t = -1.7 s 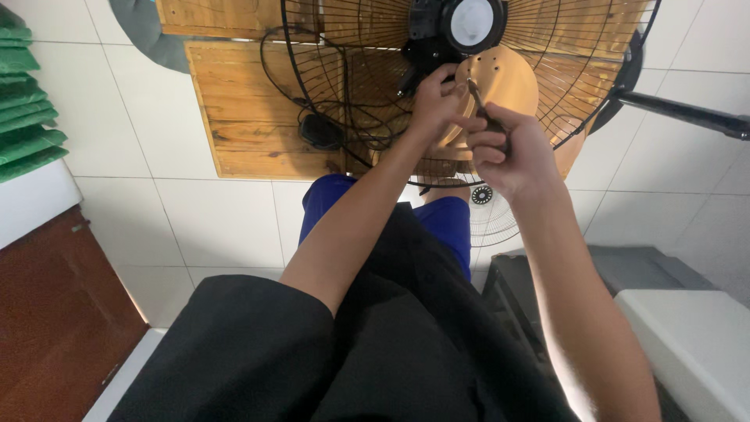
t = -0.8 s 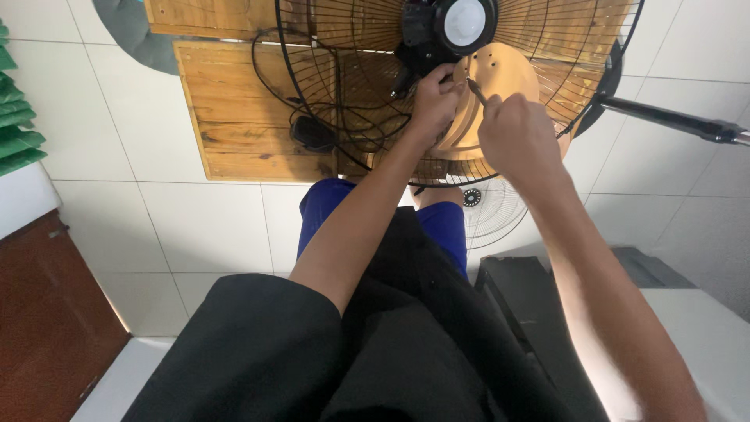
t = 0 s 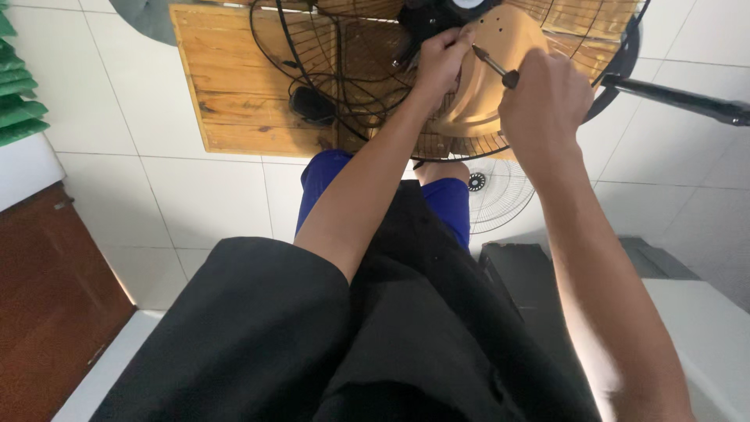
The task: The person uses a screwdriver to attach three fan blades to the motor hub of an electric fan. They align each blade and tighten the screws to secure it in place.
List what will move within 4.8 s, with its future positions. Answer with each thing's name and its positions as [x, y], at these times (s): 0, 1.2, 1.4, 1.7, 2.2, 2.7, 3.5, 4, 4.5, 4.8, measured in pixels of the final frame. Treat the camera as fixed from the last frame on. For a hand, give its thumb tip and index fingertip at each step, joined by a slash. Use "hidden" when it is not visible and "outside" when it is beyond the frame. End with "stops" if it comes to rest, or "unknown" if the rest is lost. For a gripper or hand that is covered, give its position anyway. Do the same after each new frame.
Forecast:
black-handled screwdriver: [506, 76] [578, 92] [596, 89] [584, 71] [568, 40] [569, 25] outside outside outside outside
copper-coloured fan blade: [492, 73] [489, 94] [498, 91] [490, 80] [487, 70] [491, 66] [503, 66] [540, 72] [524, 60] [520, 57]
left hand: [471, 29]/[478, 31] [481, 62]/[472, 67] [469, 78]/[463, 82] [432, 92]/[438, 95] [471, 24]/[464, 24] [478, 17]/[479, 19] [482, 14]/[487, 16] [477, 9]/[481, 11] [483, 12]/[488, 20] [489, 13]/[491, 12]
right hand: [516, 86]/[529, 82] [547, 99]/[545, 96] [564, 104]/[557, 100] [556, 91]/[550, 89] [540, 61]/[537, 69] [540, 45]/[538, 60] outside/[548, 6] [585, 3]/[582, 6] outside outside

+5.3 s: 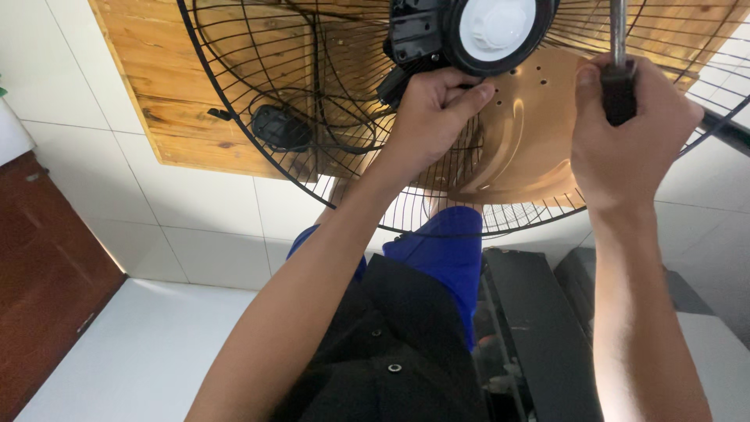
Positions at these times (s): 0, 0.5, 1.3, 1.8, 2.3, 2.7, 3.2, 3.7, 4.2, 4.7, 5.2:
black-handled screwdriver: [618, 42] [573, 17] outside outside [584, 121] [460, 290] [534, 377] outside [259, 354] [530, 237] [611, 88]
copper-coloured fan blade: [531, 129] [534, 127] [536, 117] [534, 105] [520, 108] [481, 126] [481, 126] [481, 126] [481, 126] [481, 126] [498, 142]
left hand: [489, 89]/[494, 85] [492, 83]/[494, 84] [410, 136]/[437, 123] [485, 71]/[492, 68] [454, 84]/[457, 75] [451, 209]/[469, 225] [499, 255]/[528, 272] [282, 316]/[357, 338] [221, 256]/[319, 259] [387, 182]/[385, 162] [453, 110]/[451, 97]
right hand: [587, 67]/[588, 75] [555, 65]/[570, 60] [547, 53]/[559, 47] [540, 42]/[564, 41] [558, 152]/[584, 128] [443, 313]/[450, 291] [497, 396]/[506, 380] outside [243, 368]/[272, 363] [477, 250]/[484, 242] [565, 125]/[566, 118]

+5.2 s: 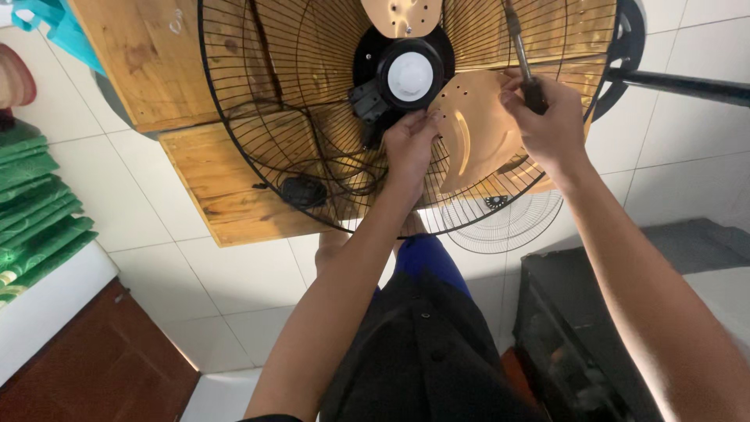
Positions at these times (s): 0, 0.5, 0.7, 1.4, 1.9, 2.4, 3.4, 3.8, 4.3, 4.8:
black-handled screwdriver: [524, 62] [525, 56] [523, 49] [505, 41] [498, 38] [568, 31] [502, 31] [551, 18] [489, 34] [472, 25]
copper-coloured fan blade: [478, 127] [487, 127] [489, 123] [486, 116] [480, 115] [481, 115] [504, 102] [531, 95] [492, 102] [482, 102]
left hand: [437, 114]/[435, 108] [442, 115]/[435, 107] [444, 116]/[441, 108] [437, 110]/[442, 109] [433, 108]/[435, 107] [431, 107]/[432, 106] [439, 112]/[446, 98] [428, 115]/[445, 99] [435, 105]/[442, 104] [430, 101]/[434, 99]
right hand: [506, 93]/[506, 90] [507, 87]/[510, 87] [505, 81]/[509, 80] [489, 72]/[496, 72] [487, 70]/[491, 70] [515, 57]/[513, 62] [520, 65]/[539, 65] [550, 54]/[571, 70] [510, 69]/[525, 75] [480, 61]/[483, 68]

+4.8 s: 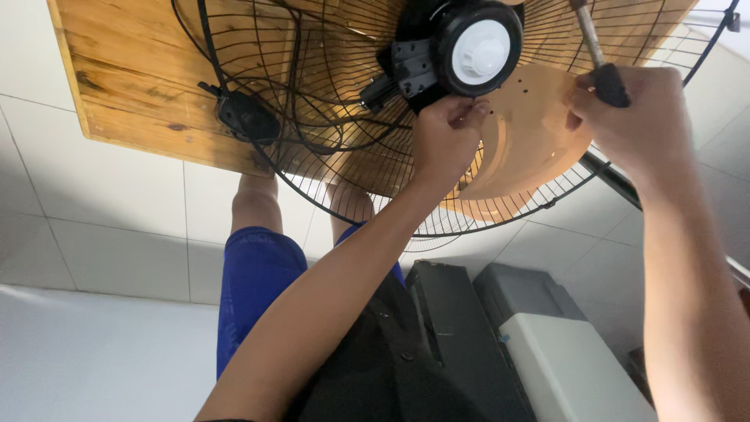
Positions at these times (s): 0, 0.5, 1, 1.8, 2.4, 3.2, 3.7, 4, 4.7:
black-handled screwdriver: [595, 52] [586, 26] [594, 38] [586, 71] [559, 88] [541, 76] [541, 54] [550, 54] [538, 56]
right hand: [578, 96]/[574, 105] [550, 74]/[550, 96] [556, 77]/[568, 68] [535, 87]/[524, 101] [515, 107]/[523, 100] [511, 97]/[518, 97] [509, 84]/[517, 88] stops

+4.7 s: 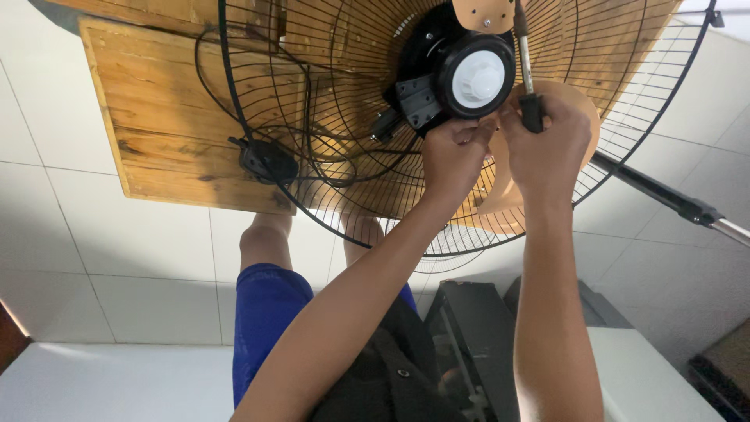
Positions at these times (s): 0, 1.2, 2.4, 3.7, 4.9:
black-handled screwdriver: [527, 75] [536, 163] [524, 154] [514, 164] [509, 140]
copper-coloured fan blade: [541, 141] [540, 144] [532, 140] [525, 145] [524, 144]
left hand: [491, 118]/[491, 122] [488, 125]/[486, 127] [483, 124]/[480, 127] [480, 127]/[477, 133] [477, 132]/[473, 128]
right hand: [505, 107]/[515, 107] [542, 193]/[544, 165] [530, 190]/[556, 180] [524, 206]/[538, 176] [535, 187]/[551, 187]

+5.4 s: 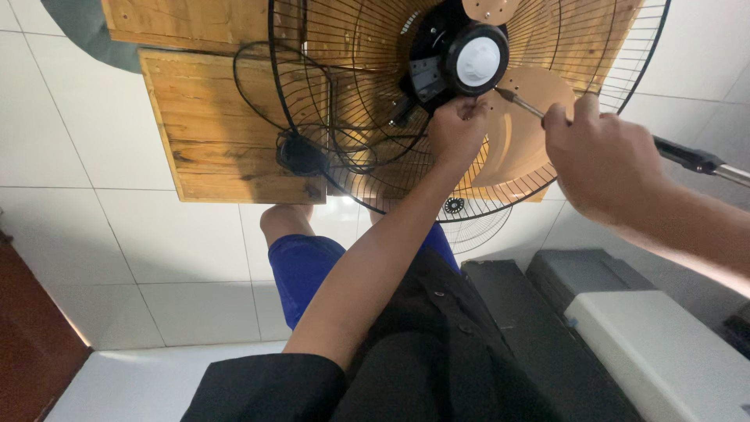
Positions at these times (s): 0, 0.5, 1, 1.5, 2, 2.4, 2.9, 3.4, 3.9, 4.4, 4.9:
black-handled screwdriver: [538, 113] [519, 104] [527, 110] [560, 193] [576, 187] [555, 152] [545, 136] [622, 206] [546, 202] [510, 185] [512, 167]
copper-coloured fan blade: [524, 123] [517, 126] [510, 128] [522, 126] [484, 128] [484, 128] [484, 128] [484, 128] [484, 128] [484, 128] [482, 135]
left hand: [485, 103]/[480, 104] [480, 105]/[475, 106] [477, 103]/[473, 105] [481, 108]/[473, 109] [498, 143]/[479, 144] [503, 135]/[478, 131] [490, 140]/[476, 139] [471, 142]/[467, 136] [419, 166]/[421, 168] [477, 191]/[479, 175] [473, 121]/[467, 103]
right hand: [573, 151]/[575, 117] [523, 111]/[552, 141] [543, 97]/[522, 122] [570, 212]/[543, 212] [560, 193]/[561, 188] [551, 153]/[558, 146] [541, 146]/[546, 142] [593, 197]/[589, 199] [517, 214]/[515, 214] [492, 175]/[485, 183] [492, 185]/[493, 189]

